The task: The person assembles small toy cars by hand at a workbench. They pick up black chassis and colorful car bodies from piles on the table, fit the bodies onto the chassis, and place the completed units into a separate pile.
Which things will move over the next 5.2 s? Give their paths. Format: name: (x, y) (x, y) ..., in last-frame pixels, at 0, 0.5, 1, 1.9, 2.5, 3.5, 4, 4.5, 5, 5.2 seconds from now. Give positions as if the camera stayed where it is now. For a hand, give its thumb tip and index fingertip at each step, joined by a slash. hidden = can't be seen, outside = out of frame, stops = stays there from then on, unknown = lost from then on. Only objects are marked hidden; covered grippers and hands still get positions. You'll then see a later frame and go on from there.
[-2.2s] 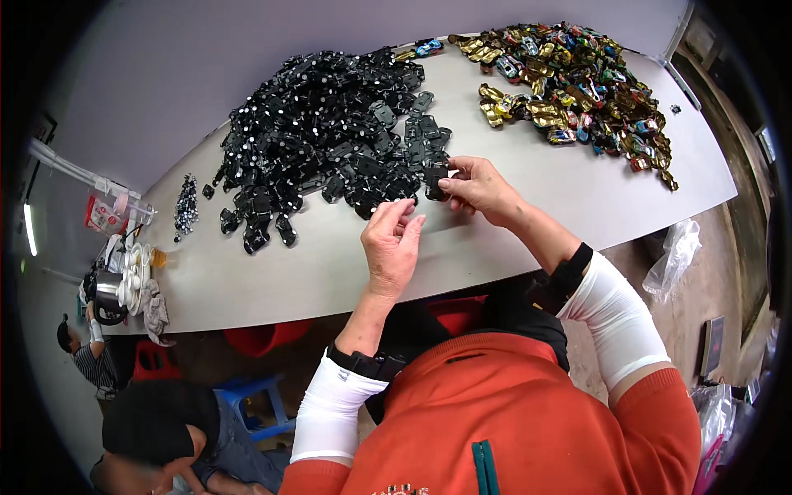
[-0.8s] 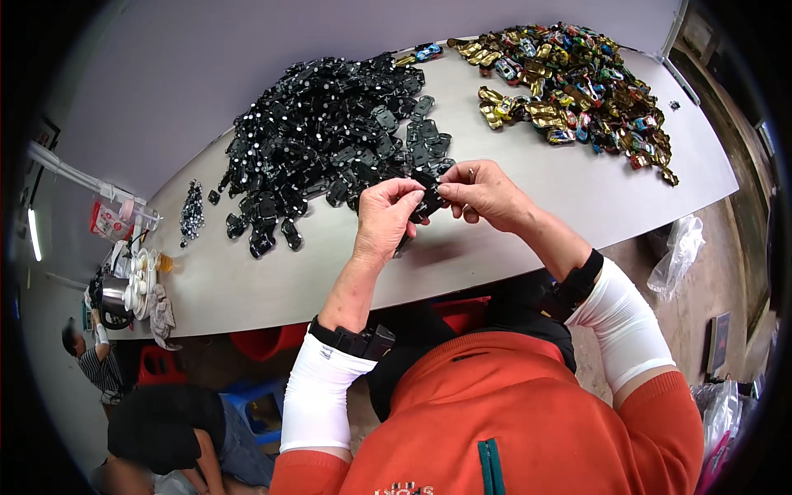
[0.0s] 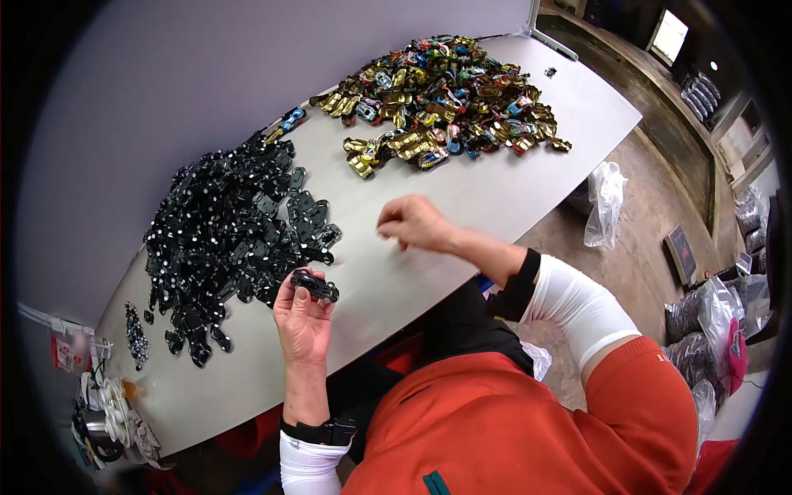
black toy car chassis: (316, 286) (346, 311) (345, 312) (308, 312) (306, 310) (314, 267) (318, 285) (316, 302) (308, 308) (309, 306)
red and blue car body: hidden (415, 147) (371, 177) (392, 216) (392, 216) (360, 265) (368, 273) (384, 244) (348, 255) (341, 280)
small dark-handled metal tool: hidden hidden (411, 187) hidden hidden hidden hidden hidden hidden (372, 267)
left hand: (303, 287)/(303, 270) (337, 312)/(337, 296) (335, 314)/(335, 296) (296, 313)/(301, 293) (295, 316)/(295, 294) (309, 270)/(301, 262) (310, 289)/(303, 280) (304, 306)/(302, 295) (302, 316)/(295, 295) (302, 314)/(295, 293)
right hand: (380, 230)/(381, 233) (411, 167)/(408, 160) (383, 177)/(390, 190) (386, 205)/(392, 197) (400, 190)/(388, 187) (348, 252)/(344, 249) (386, 268)/(372, 258) (381, 245)/(380, 229) (348, 267)/(340, 255) (342, 286)/(332, 275)

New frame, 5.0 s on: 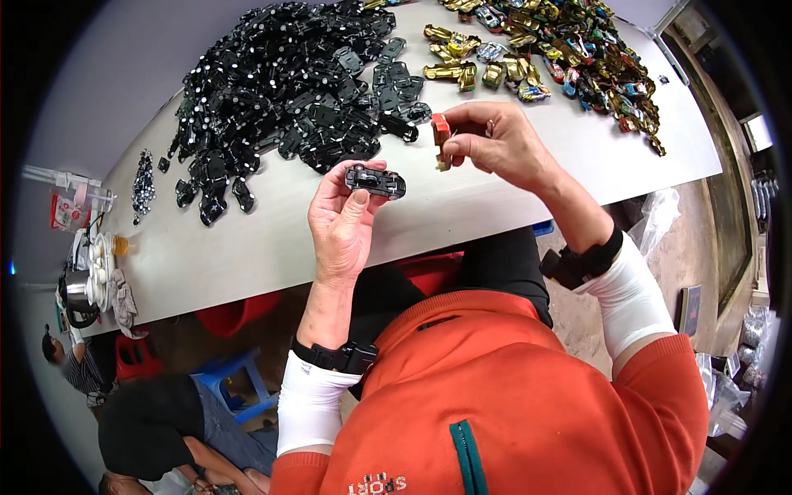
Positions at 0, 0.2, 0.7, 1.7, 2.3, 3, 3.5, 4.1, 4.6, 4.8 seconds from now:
black toy car chassis: (375, 181) (379, 178) (393, 184) (390, 189) (364, 187) (382, 190) (362, 192) (368, 197) (381, 199) (380, 192)
red and blue car body: (441, 139) (427, 161) (422, 170) (401, 187) (381, 189) (386, 184) (366, 184) (384, 183) (394, 185) (383, 185)
small dark-handled metal tool: hidden (477, 160) (469, 169) (440, 211) (432, 206) (443, 183) (432, 185) (421, 188) (417, 197) (415, 188)
left hand: (365, 187)/(361, 162) (369, 184)/(365, 158) (386, 191)/(382, 162) (402, 206)/(388, 169) (375, 207)/(368, 157) (391, 202)/(389, 159) (371, 195)/(359, 176) (369, 197)/(370, 182) (386, 200)/(385, 183) (385, 193)/(383, 180)
right hand: (442, 150)/(434, 134) (432, 167)/(424, 150) (429, 179)/(421, 161) (418, 203)/(394, 171) (394, 221)/(364, 161) (398, 209)/(384, 136) (406, 176)/(412, 162) (422, 184)/(407, 186) (418, 196)/(420, 198) (417, 189)/(412, 193)

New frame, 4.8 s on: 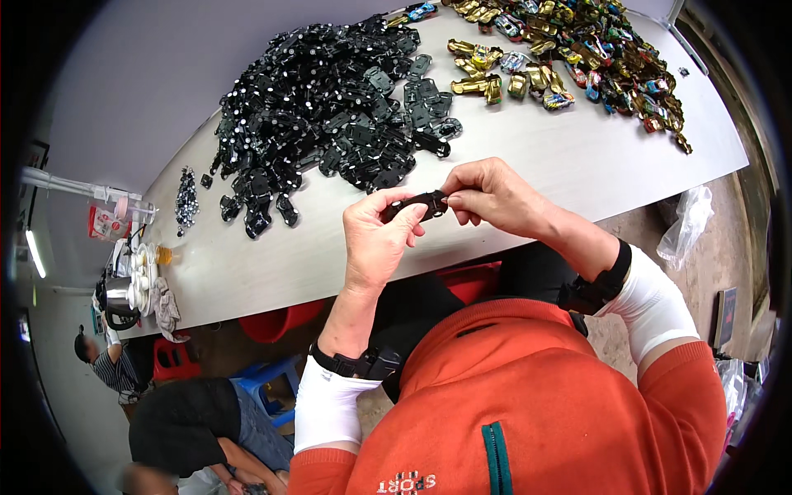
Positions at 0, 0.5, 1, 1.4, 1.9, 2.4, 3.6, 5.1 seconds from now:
black toy car chassis: (416, 207) (406, 180) (418, 216) (426, 228) (425, 218) (437, 315) hidden hidden
red and blue car body: (418, 199) (422, 201) (426, 203) (433, 217) hidden hidden hidden hidden
black toy car chassis: (385, 179) (385, 179) (385, 179) (385, 179) (385, 179) (385, 179) (385, 194) (412, 182)
small dark-handled metal tool: (448, 202) (449, 208) (452, 211) (453, 227) (465, 216) (514, 197) hidden hidden
left hand: (420, 207)/(418, 195) (398, 173)/(389, 164) (421, 217)/(429, 205) (429, 231)/(435, 216) (428, 218)/(434, 213) (439, 316)/(444, 304) (375, 205)/(375, 199) (407, 186)/(409, 171)
right hand: (450, 202)/(445, 206) (432, 189)/(427, 190) (457, 208)/(443, 212) (455, 225)/(451, 230) (457, 212)/(444, 218) (498, 181)/(490, 189) (418, 191)/(406, 175) (543, 82)/(552, 80)

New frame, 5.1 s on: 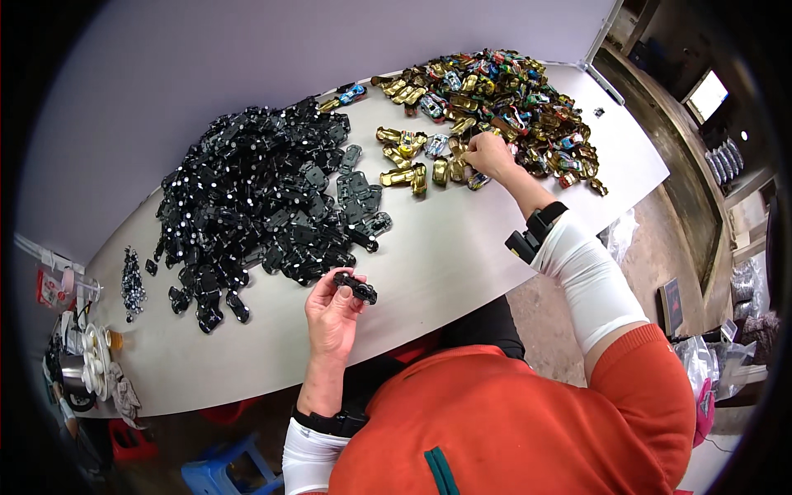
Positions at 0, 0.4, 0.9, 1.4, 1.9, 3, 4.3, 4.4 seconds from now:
black toy car chassis: (355, 287) (380, 271) (358, 287) (385, 286) (365, 276) (372, 309) (336, 289) (335, 288)
white and purple car body: (471, 155) (395, 232) (407, 243) (412, 254) (386, 253) (386, 293) (377, 259) (377, 259)
small dark-handled metal tool: hidden hidden hidden hidden hidden (418, 290) (421, 245) (423, 245)
left hand: (348, 285)/(347, 268) (379, 270)/(377, 249) (350, 285)/(360, 261) (373, 280)/(385, 257) (350, 275)/(360, 253) (389, 274)/(394, 269) (340, 300)/(336, 266) (337, 297)/(333, 264)
right hand: (462, 158)/(470, 153) (412, 227)/(415, 221) (413, 234)/(404, 226) (404, 254)/(403, 242) (398, 240)/(393, 230) (399, 302)/(377, 288) (384, 260)/(370, 249) (384, 262)/(370, 247)

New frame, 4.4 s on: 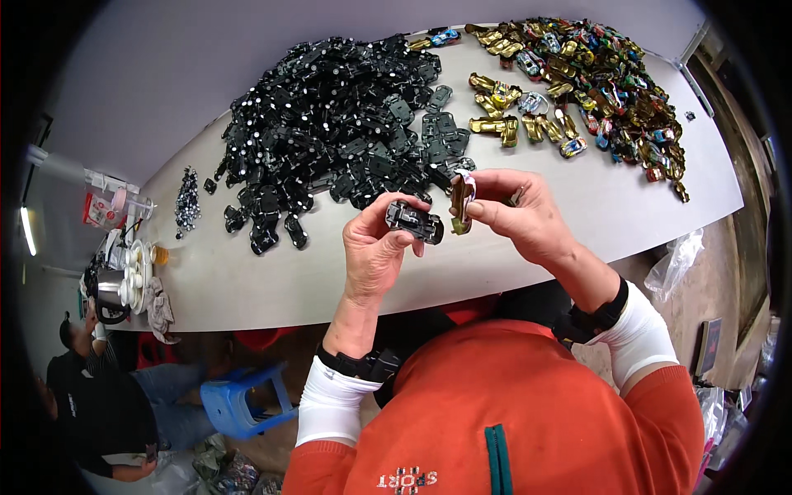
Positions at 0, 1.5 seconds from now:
black toy car chassis: (415, 222) (440, 225)
white and purple car body: (462, 203) (444, 220)
small dark-handled metal tool: (512, 198) (494, 238)
left hand: (411, 234)/(413, 199) (452, 242)/(440, 202)
right hand: (469, 207)/(455, 189) (462, 236)/(440, 199)

